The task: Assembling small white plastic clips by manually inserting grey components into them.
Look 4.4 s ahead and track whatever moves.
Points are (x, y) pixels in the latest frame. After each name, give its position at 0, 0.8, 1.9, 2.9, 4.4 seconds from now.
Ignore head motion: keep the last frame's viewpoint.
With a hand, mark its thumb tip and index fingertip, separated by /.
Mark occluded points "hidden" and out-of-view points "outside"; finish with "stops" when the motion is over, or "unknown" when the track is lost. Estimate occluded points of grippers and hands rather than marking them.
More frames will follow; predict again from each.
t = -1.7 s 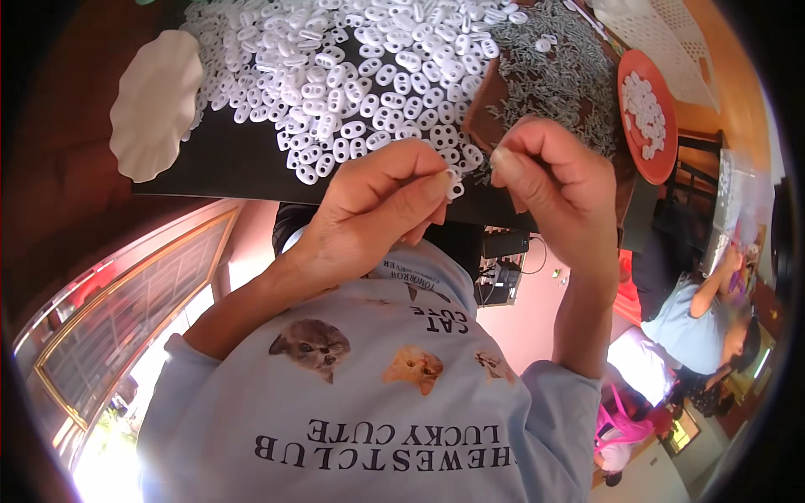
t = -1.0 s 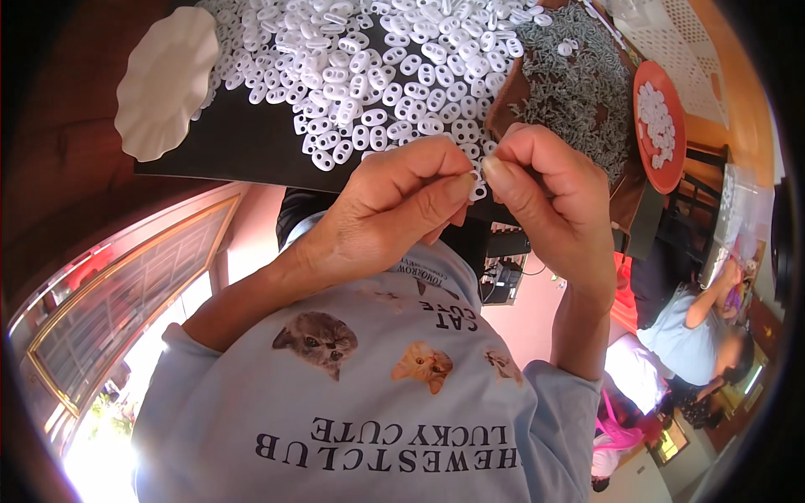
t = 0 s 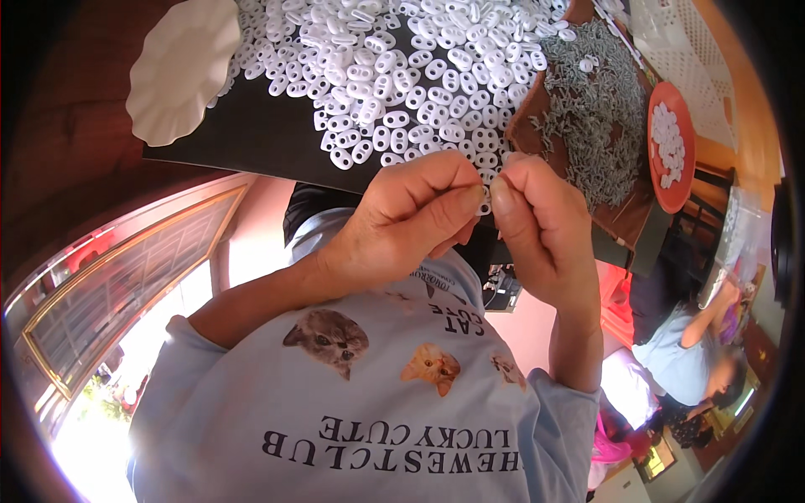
white plastic clip insert: (484, 201) (421, 158) (425, 139) (423, 145) (420, 146)
small grey metal spring: (488, 190) (430, 154) hidden (431, 139) hidden
white oval clip housing: hidden (455, 58) (413, 46) (451, 114) (434, 137)
left hand: (472, 196)/(475, 216) (407, 158)/(419, 173) (413, 141)/(417, 152) (402, 140)/(417, 153) (407, 142)/(418, 161)
right hand: (498, 190)/(501, 196) (477, 56)/(476, 43) (428, 47)/(427, 31) (449, 95)/(459, 104) (428, 129)/(452, 138)

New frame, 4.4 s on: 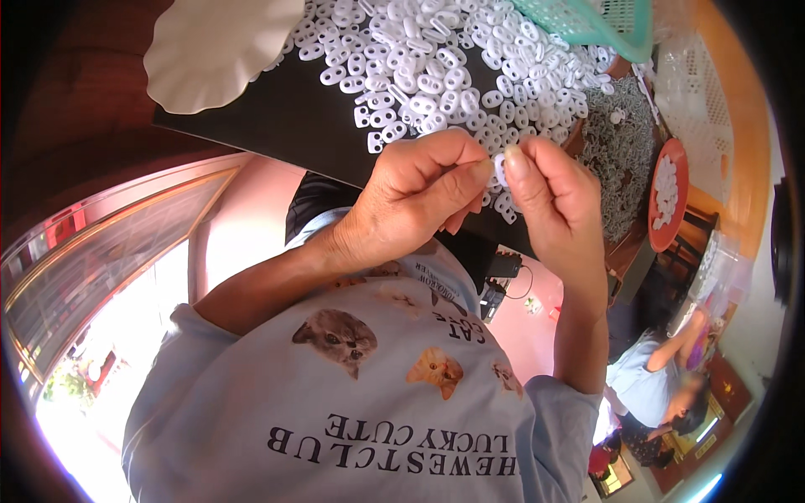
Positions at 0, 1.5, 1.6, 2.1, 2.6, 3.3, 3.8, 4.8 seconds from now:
white plastic clip insert: (491, 175) (505, 204) (505, 203) (515, 198) hidden hidden hidden (683, 225)
white oval clip housing: (502, 169) (512, 207) (512, 206) (519, 200) hidden hidden hidden (683, 225)
left hand: (482, 170)/(483, 187) (499, 190)/(486, 211) (495, 187)/(484, 210) (497, 188)/(496, 214) (510, 210)/(502, 234) (503, 221)/(507, 240) (503, 220)/(504, 241) (502, 210)/(483, 217)
right hand: (501, 161)/(516, 172) (505, 211)/(518, 197) (500, 209)/(515, 195) (494, 202)/(517, 191) (492, 222)/(522, 218) (489, 229)/(511, 228) (491, 228)/(513, 226) (688, 225)/(675, 231)

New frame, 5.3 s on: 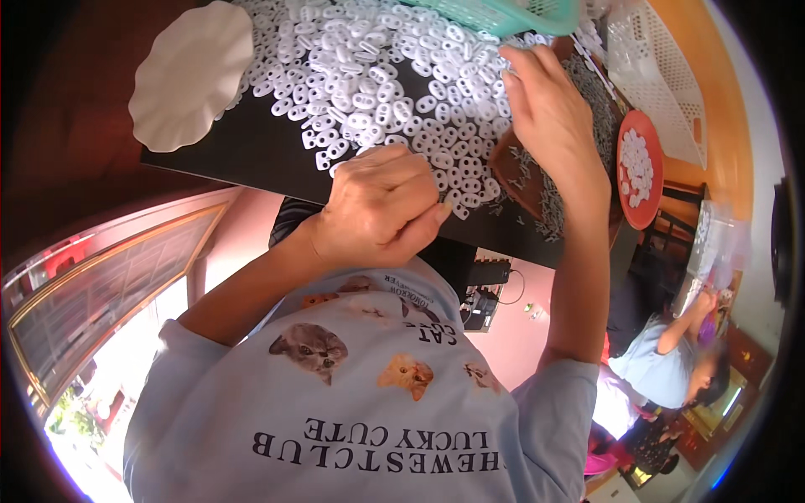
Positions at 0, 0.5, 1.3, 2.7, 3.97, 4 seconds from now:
white plastic clip insert: hidden hidden (465, 62) (454, 201) (460, 203) (460, 203)
left hand: (437, 205)/(416, 207) (428, 208)/(413, 208) (427, 207)/(411, 206) (437, 207)/(443, 187) (447, 200)/(445, 205) (446, 199)/(445, 204)
right hand: (513, 80)/(511, 59) (479, 89)/(473, 73) (471, 64)/(463, 52) (458, 195)/(454, 197) (579, 156)/(585, 154) (576, 155)/(582, 152)

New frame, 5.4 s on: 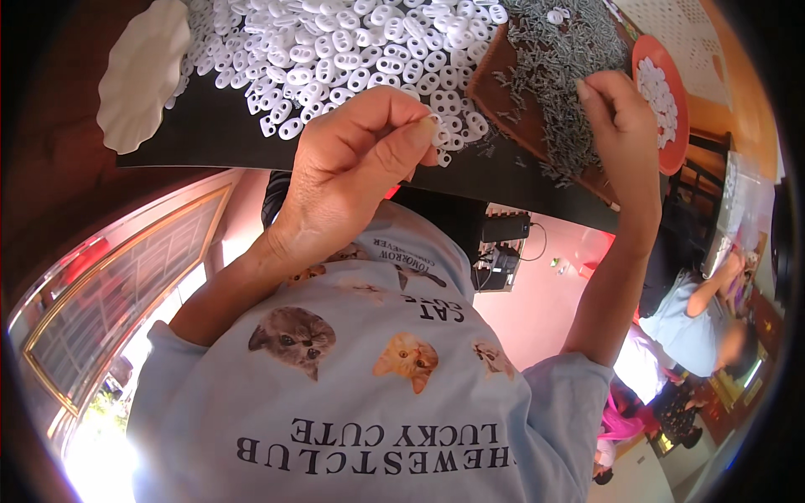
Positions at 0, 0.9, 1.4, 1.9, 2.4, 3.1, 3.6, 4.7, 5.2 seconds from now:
white plastic clip insert: (438, 131) (444, 139) (438, 148) (435, 151) (435, 149) (423, 146) (418, 139) (391, 95) (399, 88)
small grey metal spring: hidden (481, 131) (445, 136) (442, 138) (443, 133) (426, 126) (426, 124) (403, 92) (408, 81)
white oval clip housing: hidden hidden hidden hidden hidden hidden hidden (411, 28) (452, 55)
left hand: (420, 132)/(432, 137) (426, 132)/(437, 146) (419, 143)/(432, 161) (416, 144)/(433, 162) (414, 139)/(434, 157) (409, 133)/(419, 149) (403, 129)/(415, 152) (378, 99)/(393, 114) (384, 89)/(405, 102)
right hand: (585, 90)/(589, 87) (493, 128)/(504, 131) (463, 141)/(480, 144) (455, 140)/(474, 141) (450, 134)/(462, 136) (431, 129)/(444, 134) (435, 131)/(445, 135) (410, 28)/(414, 10) (459, 37)/(449, 19)

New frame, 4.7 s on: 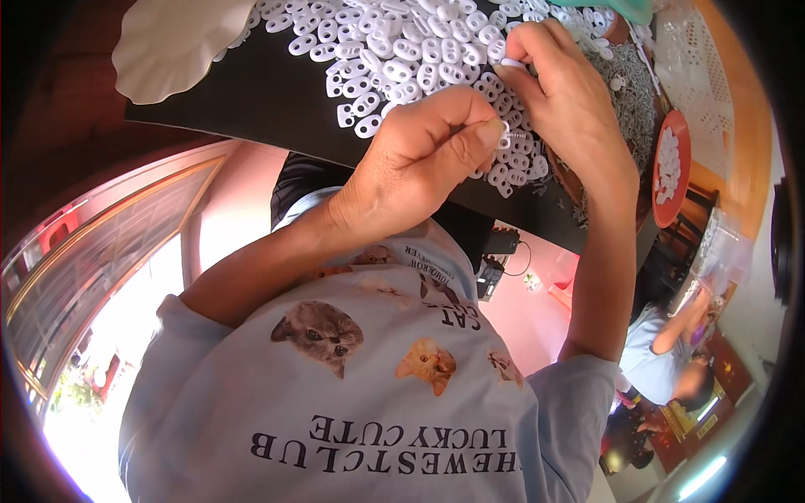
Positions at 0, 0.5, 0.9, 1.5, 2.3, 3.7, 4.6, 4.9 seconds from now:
white plastic clip insert: (503, 133) (522, 134) (519, 140) (513, 126) (524, 134) (531, 158) (537, 178) (543, 173)
small grey metal spring: (516, 135) (532, 132) (528, 137) (521, 124) hidden hidden hidden hidden
white oval clip housing: (513, 64) (561, 116) (549, 135) (535, 121) (536, 129) (530, 165) (534, 184) (538, 179)
left hand: (494, 134)/(495, 149) (514, 133)/(516, 146) (511, 136)/(514, 146) (506, 120)/(509, 134) (517, 127)/(521, 140) (527, 139)/(526, 154) (536, 162)/(521, 192) (541, 153)/(528, 189)
right hand: (511, 63)/(523, 50) (576, 106)/(567, 83) (561, 126)/(560, 107) (543, 110)/(547, 94) (548, 113)/(547, 95) (499, 170)/(538, 150) (496, 187)/(541, 183) (499, 190)/(543, 159)

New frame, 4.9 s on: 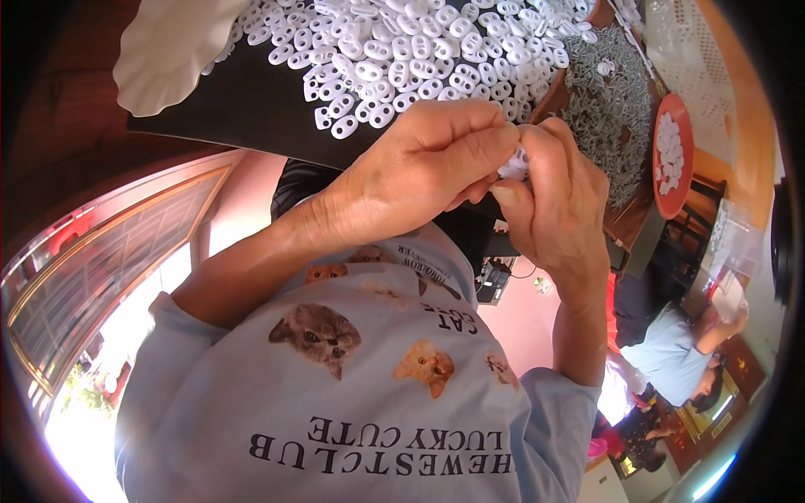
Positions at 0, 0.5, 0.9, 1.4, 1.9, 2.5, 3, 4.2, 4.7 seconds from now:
white plastic clip insert: (518, 157) (513, 175) hidden hidden hidden (507, 197) (510, 196) (518, 197) (522, 190)
white oval clip housing: (513, 165) (511, 181) (507, 190) (511, 207) (519, 203) (503, 202) (505, 199) (508, 201) (512, 198)
left hand: (511, 136)/(503, 175) (503, 160)/(495, 190) (490, 175)/(484, 197) (500, 188)/(523, 196) (507, 188)/(505, 213) (490, 185)/(489, 205) (499, 183)/(497, 202) (505, 185)/(498, 203) (511, 177)/(496, 195)
right hand: (474, 179)/(519, 144) (479, 184)/(514, 163) (462, 201)/(506, 189) (460, 212)/(504, 199) (463, 210)/(513, 196) (461, 220)/(517, 200) (463, 209)/(515, 202) (522, 211)/(526, 197) (519, 206)/(510, 198)

